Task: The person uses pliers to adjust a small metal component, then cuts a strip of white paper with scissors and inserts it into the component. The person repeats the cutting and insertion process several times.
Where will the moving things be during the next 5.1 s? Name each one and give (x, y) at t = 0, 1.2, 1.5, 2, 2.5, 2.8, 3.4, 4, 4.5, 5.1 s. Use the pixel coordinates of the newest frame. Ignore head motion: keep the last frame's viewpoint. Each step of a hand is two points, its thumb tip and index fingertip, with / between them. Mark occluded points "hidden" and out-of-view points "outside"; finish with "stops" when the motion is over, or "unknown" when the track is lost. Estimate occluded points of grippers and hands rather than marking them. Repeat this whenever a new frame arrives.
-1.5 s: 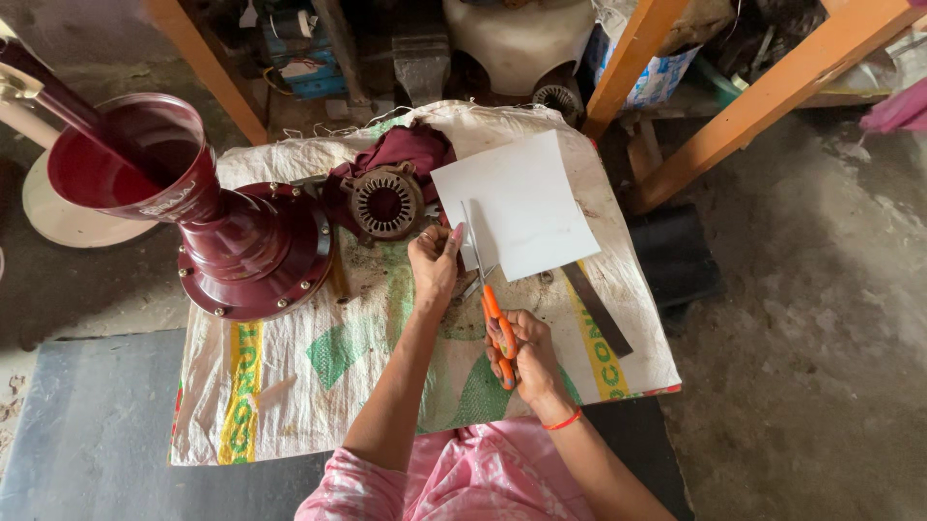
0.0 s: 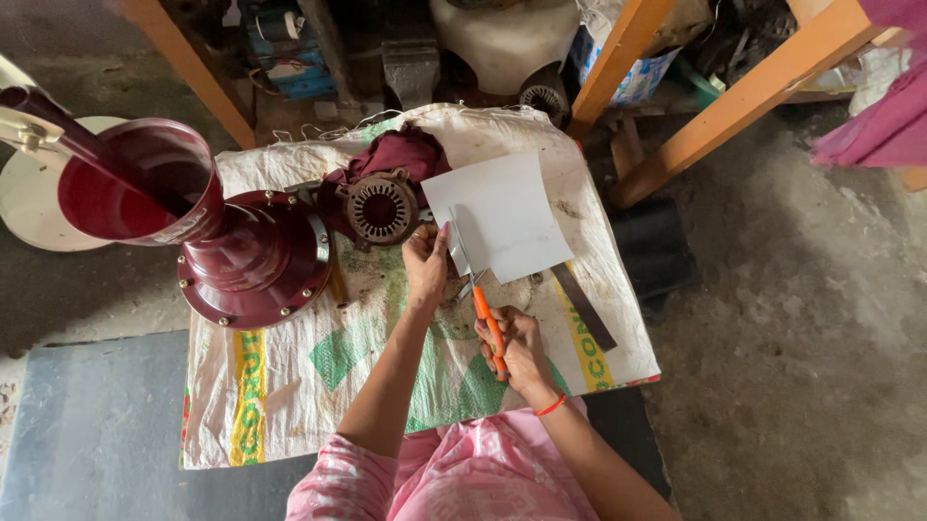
white paper sheet: (497, 216) (504, 220) (509, 218) (504, 221) (499, 221) (502, 225) (513, 228) (514, 226) (506, 222) (517, 221)
left hand: (445, 224)/(446, 238) (450, 228)/(452, 239) (452, 228)/(454, 241) (452, 228)/(451, 246) (443, 215)/(451, 228) (447, 222)/(454, 232) (472, 236)/(463, 240) (469, 249)/(467, 250) (445, 208)/(449, 219) (449, 216)/(449, 220)
right hand: (477, 324)/(485, 324) (477, 310)/(488, 313) (481, 309)/(488, 310) (479, 303)/(490, 305) (477, 308)/(487, 307) (478, 302)/(487, 307) (481, 303)/(487, 303) (481, 299)/(485, 303) (476, 311)/(488, 313) (478, 304)/(481, 311)

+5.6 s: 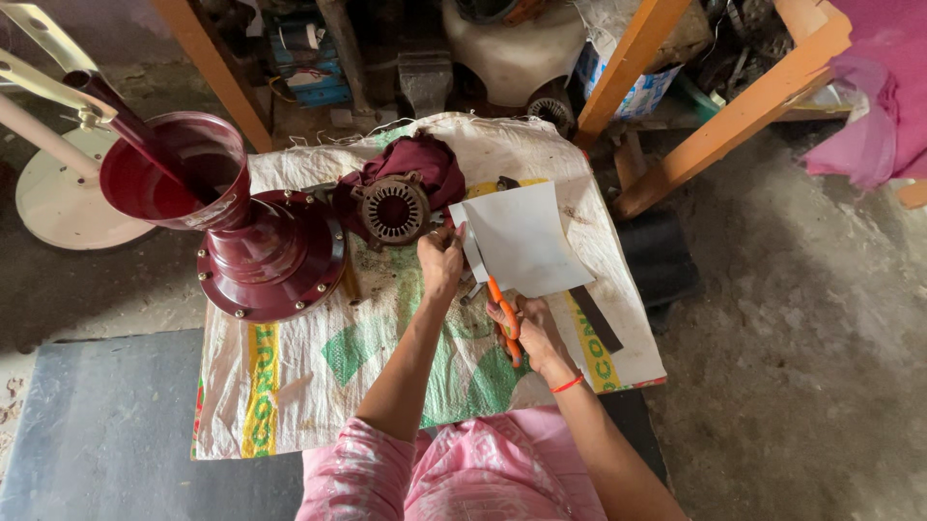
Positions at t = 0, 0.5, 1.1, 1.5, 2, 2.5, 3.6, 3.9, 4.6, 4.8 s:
orange-handled scissors: (494, 288) (492, 287) (490, 284) (488, 276) (489, 274) (490, 275) (494, 263) (498, 262) (514, 284) (511, 283)
white paper sheet: (520, 239) (518, 239) (517, 240) (523, 242) (524, 245) (527, 248) (537, 248) (538, 248) (554, 242) (554, 242)
left hand: (462, 226)/(464, 242) (462, 225)/(463, 243) (460, 230)/(464, 241) (463, 233)/(466, 241) (466, 235)/(467, 243) (469, 233)/(466, 247) (475, 237)/(469, 250) (476, 234)/(468, 249) (438, 258)/(440, 253) (433, 259)/(430, 253)
right hand: (488, 307)/(497, 310) (487, 312)/(500, 318) (488, 303)/(500, 310) (488, 294)/(493, 296) (488, 291)/(491, 289) (488, 288)/(493, 282) (489, 287)/(494, 282) (487, 284)/(492, 280) (513, 320)/(514, 322) (503, 327)/(518, 325)

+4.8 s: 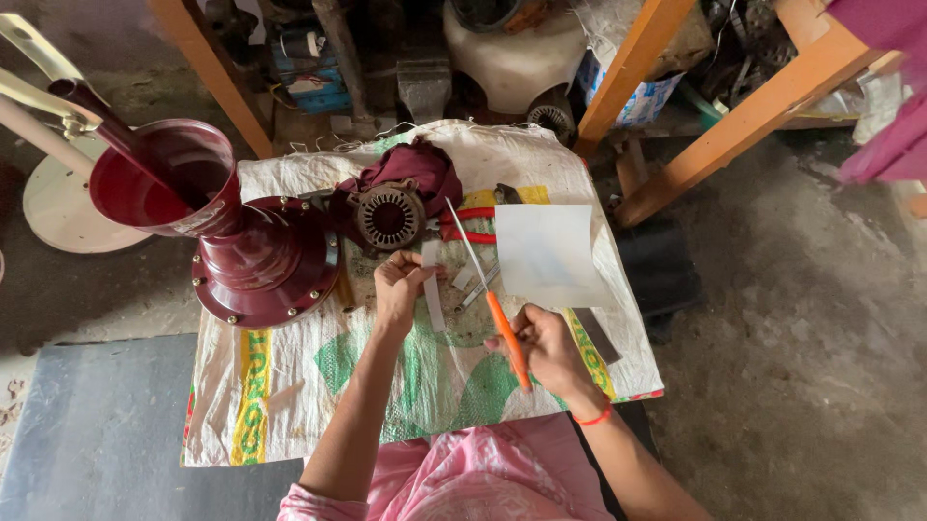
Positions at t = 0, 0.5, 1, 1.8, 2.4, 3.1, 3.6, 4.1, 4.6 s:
white paper sheet: (547, 255) (547, 255) (551, 242) (567, 225) (560, 229) stops
long white paper strip: (432, 285) (432, 254) (470, 247) (531, 236) (502, 256) (462, 220) (494, 220) (482, 220) (493, 223)
flat dark metal file: (589, 324) (580, 312) (590, 311) (553, 221) (553, 245) stops
small white paper piece: (463, 276) (463, 276) (463, 276) (463, 276) hidden hidden (471, 256) (461, 255) (462, 258)
left hand: (428, 269)/(425, 263) (450, 270)/(431, 255) (510, 286)/(516, 273) (513, 260)/(528, 223) (473, 281)/(463, 253) (432, 253)/(438, 257) (447, 252)/(454, 254) (454, 261)/(458, 258) (457, 261)/(460, 267)
right hand: (495, 339)/(511, 337) (565, 314)/(590, 287) (595, 323)/(614, 300) (571, 296)/(576, 272) (499, 248)/(500, 244) (470, 295)/(478, 280) (480, 254)/(481, 255) stops

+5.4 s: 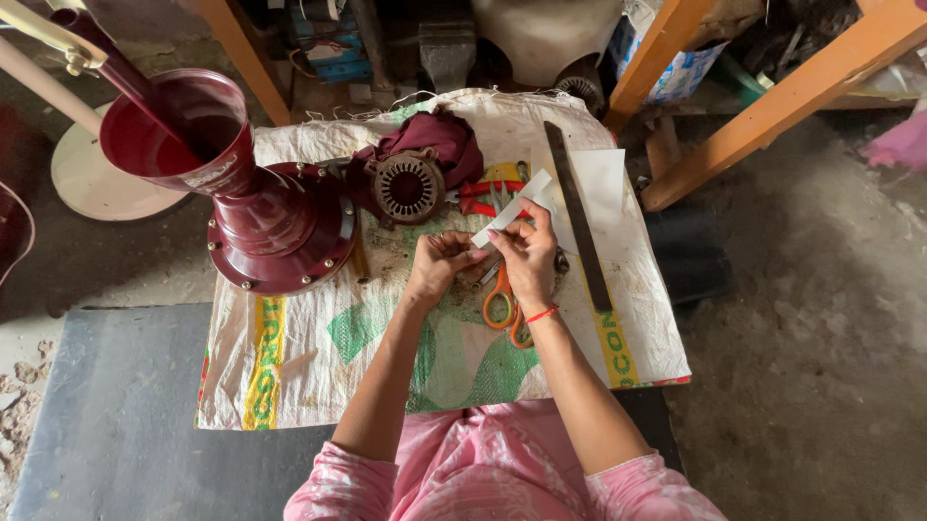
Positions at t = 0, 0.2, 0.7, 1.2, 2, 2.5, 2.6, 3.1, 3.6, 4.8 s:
orange-handled scissors: (505, 285) (505, 285) (505, 285) (505, 285) (505, 285) (500, 281) (507, 275) (548, 310) (513, 278) (512, 273)
left hand: (479, 250)/(480, 247) (482, 250)/(481, 247) (479, 241)/(481, 243) (471, 238)/(475, 245) (467, 235)/(469, 240) (467, 236)/(469, 241) (465, 235)/(468, 240) (463, 230)/(465, 237) (470, 235)/(471, 245) (472, 237)/(473, 245)
right hand: (490, 232)/(515, 202) (491, 233)/(520, 199) (489, 234)/(515, 202) (489, 234)/(526, 200) (491, 247)/(508, 228) (504, 305)/(525, 267) (511, 299)/(526, 268) (564, 343)/(563, 324) (534, 301)/(529, 300) (530, 294)/(526, 297)

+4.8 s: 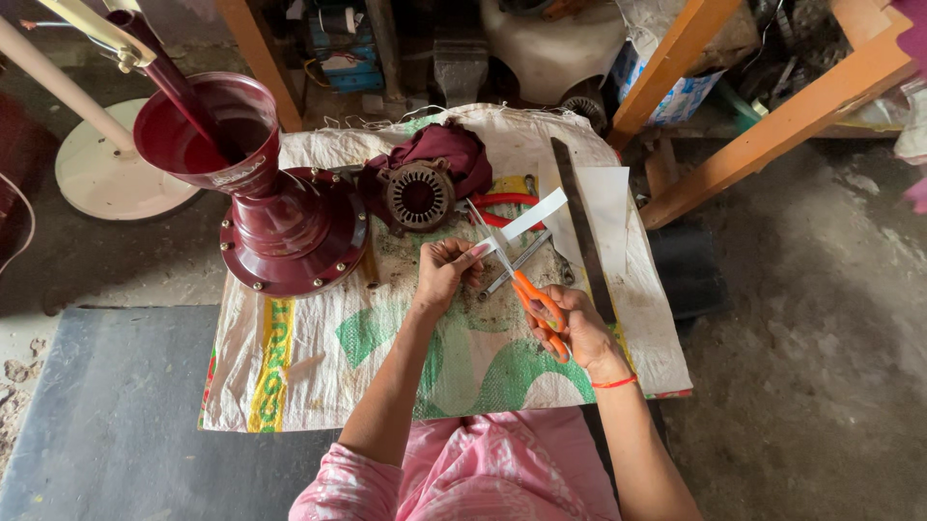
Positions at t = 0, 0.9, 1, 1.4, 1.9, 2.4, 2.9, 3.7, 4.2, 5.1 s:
orange-handled scissors: (521, 281) (522, 283) (522, 283) (521, 285) (517, 297) stops
small white paper piece: hidden hidden hidden (480, 248) (460, 247) (475, 247) (469, 241) hidden hidden hidden
left hand: (479, 246)/(480, 254) (479, 247)/(478, 255) (479, 247)/(478, 255) (477, 245)/(477, 254) (467, 242)/(467, 239) (476, 248)/(469, 247) (468, 239)/(467, 237) (474, 239)/(472, 244) stops
right hand: (536, 303)/(531, 306) (535, 305)/(536, 311) (534, 306)/(535, 310) (530, 311)/(530, 311) (540, 291)/(536, 281) (494, 232)/(493, 229) (503, 228)/(510, 225) (495, 236)/(503, 224) (495, 234)/(510, 219) (493, 234)/(512, 220)

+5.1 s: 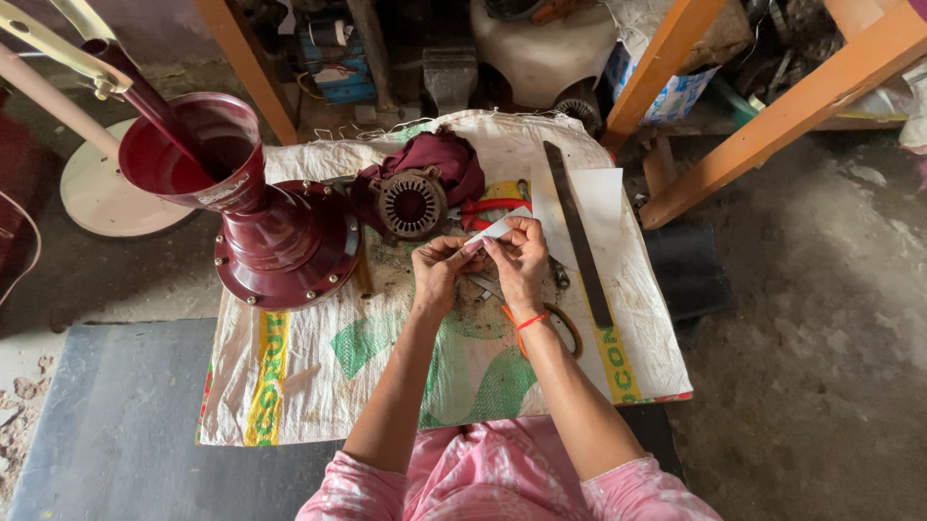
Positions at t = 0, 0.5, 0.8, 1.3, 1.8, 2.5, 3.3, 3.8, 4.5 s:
orange-handled scissors: (514, 307) (514, 307) (514, 307) (514, 307) (514, 307) (513, 309) (542, 328) (524, 290) (514, 283)
right hand: (488, 239)/(507, 223) (490, 237)/(525, 207) (489, 236)/(522, 209) (490, 236)/(522, 211) (487, 238)/(519, 213) (531, 338)/(534, 305) (566, 361)/(569, 341) (546, 314)/(537, 317) (536, 301)/(526, 309)

